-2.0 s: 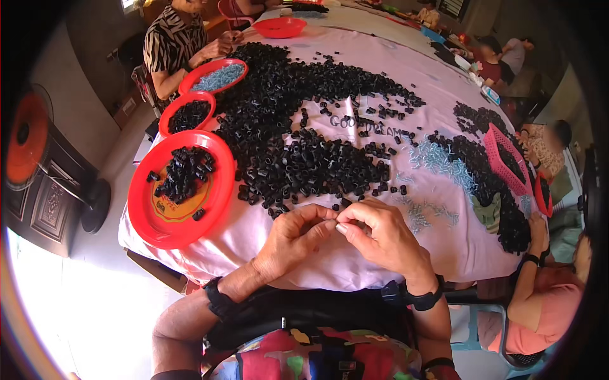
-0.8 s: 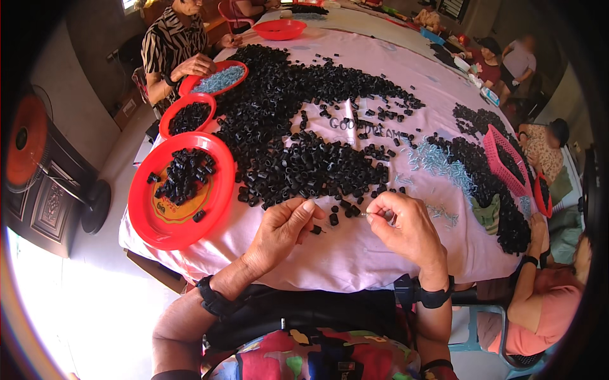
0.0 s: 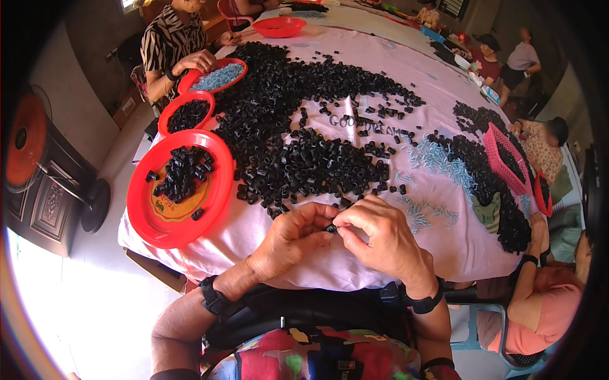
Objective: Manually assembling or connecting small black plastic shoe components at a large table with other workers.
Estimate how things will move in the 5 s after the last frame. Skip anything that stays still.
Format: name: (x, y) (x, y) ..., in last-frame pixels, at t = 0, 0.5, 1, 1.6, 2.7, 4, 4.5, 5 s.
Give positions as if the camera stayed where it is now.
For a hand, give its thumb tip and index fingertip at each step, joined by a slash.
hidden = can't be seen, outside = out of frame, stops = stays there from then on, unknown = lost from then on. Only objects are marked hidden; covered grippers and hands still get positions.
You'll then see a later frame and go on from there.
small black plastic piece: (330, 228) (314, 207) (313, 205) (319, 213) (324, 219) (344, 205) (330, 203) (334, 201)
small black plastic piece: hidden hidden hidden (333, 211) (331, 220) (348, 206) (333, 203) (339, 198)
left hand: (330, 238)/(338, 213) (313, 214)/(319, 201) (312, 213)/(315, 203) (319, 219)/(323, 210) (324, 226)/(326, 216) (343, 211)/(342, 206) (328, 211)/(326, 206) (332, 208)/(333, 207)
right hand: (345, 228)/(344, 222) (340, 222)/(339, 220) (372, 207)/(370, 205) (344, 211)/(343, 206) (337, 220)/(336, 212) (355, 207)/(356, 202) (339, 200)/(343, 200) (343, 205)/(340, 196)

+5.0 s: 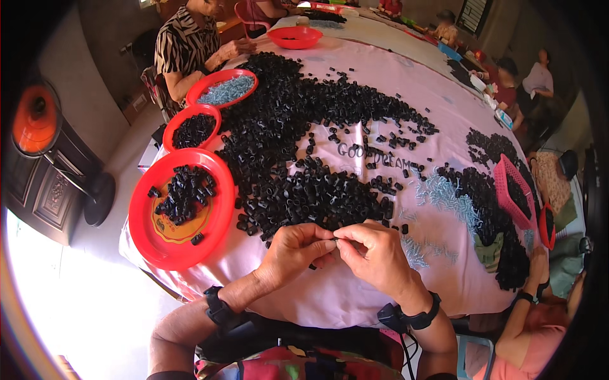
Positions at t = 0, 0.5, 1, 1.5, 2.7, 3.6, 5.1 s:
left hand: (331, 244)/(332, 241) (335, 230)/(341, 229) (338, 221)/(346, 227) (336, 229)/(346, 242) (168, 180)/(190, 179) (277, 270)/(278, 267) (302, 284)/(302, 277)
right hand: (342, 243)/(340, 234) (346, 241)/(344, 222) (340, 243)/(340, 209) (343, 240)/(339, 213) (345, 234)/(342, 224) (397, 257)/(398, 252) (396, 301)/(394, 293)

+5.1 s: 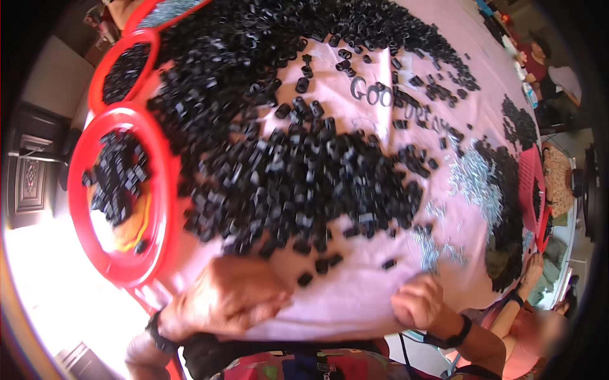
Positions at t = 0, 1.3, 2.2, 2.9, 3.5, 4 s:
small black plastic piece: hidden hidden (316, 252) (318, 253) (319, 256) (277, 249)
left hand: (284, 309)/(284, 296) (315, 258)/(316, 240) (302, 260)/(320, 237) (306, 260)/(319, 244) (312, 265)/(320, 249) (263, 255)/(273, 241)
right hand: (393, 300)/(393, 297) (354, 232)/(352, 225) (336, 264)/(330, 260) (337, 263)/(326, 266) (332, 267)/(335, 263) (349, 231)/(348, 225)

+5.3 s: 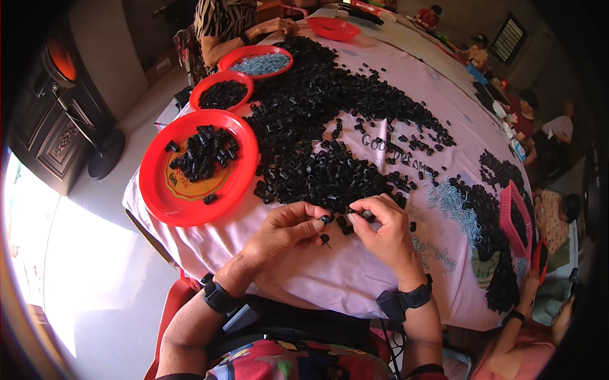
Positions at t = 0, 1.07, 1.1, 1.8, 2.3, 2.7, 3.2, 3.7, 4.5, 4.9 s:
small black plastic piece: (325, 218) (332, 224) (331, 224) (332, 229) (335, 220) (336, 221) (337, 222) stops
small black plastic piece: (367, 216) (337, 225) (337, 225) (336, 230) hidden hidden hidden (343, 227) stops
left hand: (320, 222)/(326, 216) (329, 229)/(332, 222) (328, 229)/(331, 222) (328, 236)/(328, 227) (331, 223)/(331, 219) (335, 218)/(337, 221) (332, 218)/(339, 223) (329, 222)/(337, 234) (331, 222)/(338, 236) (330, 222)/(342, 232)
right hand: (354, 216)/(355, 207) (343, 228)/(341, 219) (343, 228)/(340, 220) (341, 230)/(342, 226) (340, 227)/(340, 212) (337, 231)/(341, 207) (332, 233)/(336, 206) (336, 235)/(339, 207) stops

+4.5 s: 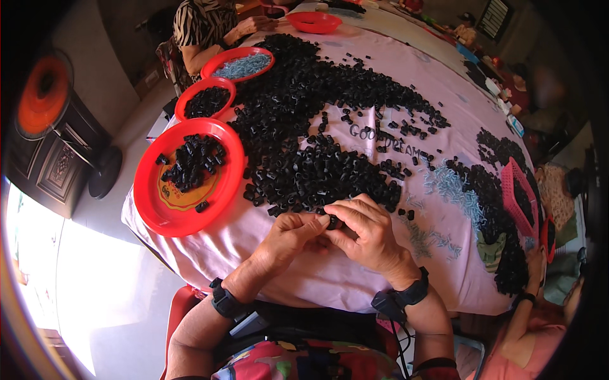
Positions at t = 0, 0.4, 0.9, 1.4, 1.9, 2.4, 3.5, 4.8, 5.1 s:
left hand: (324, 218)/(334, 231) (323, 218)/(337, 227) (327, 227)/(332, 225) (314, 209)/(324, 216) (322, 215)/(332, 221) (272, 183)/(282, 183) (319, 223)/(327, 212) (336, 229)/(344, 219) (335, 225)/(341, 209)
right hand: (330, 232)/(331, 207) (331, 229)/(332, 205) (331, 230)/(330, 202) (334, 228)/(332, 202) (333, 230)/(333, 204) (350, 210)/(353, 191) (396, 200)/(396, 201) (364, 217)/(365, 211) (362, 215)/(357, 206)

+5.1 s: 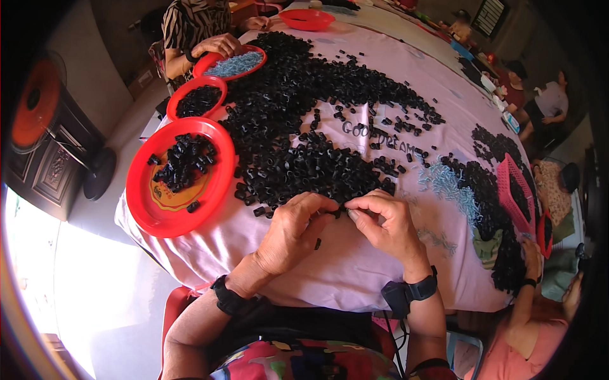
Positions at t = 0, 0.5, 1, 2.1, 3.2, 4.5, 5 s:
small black plastic piece: (336, 213) (321, 210) (328, 217) (328, 221) (313, 213) (324, 217) (326, 221)
small bluish metal pin: (345, 210) (335, 218) (333, 221) hidden hidden hidden hidden
left hand: (327, 224)/(333, 208) (314, 211)/(328, 199) (314, 215)/(322, 211) (317, 215)/(331, 219) (302, 211)/(315, 208) (315, 218)/(323, 212) (322, 225)/(326, 217)
right hand: (355, 213)/(350, 205) (344, 220)/(340, 211) (339, 223)/(338, 215) (337, 222)/(337, 215) (343, 217)/(342, 208) (341, 220)/(337, 207) (338, 221)/(335, 213)

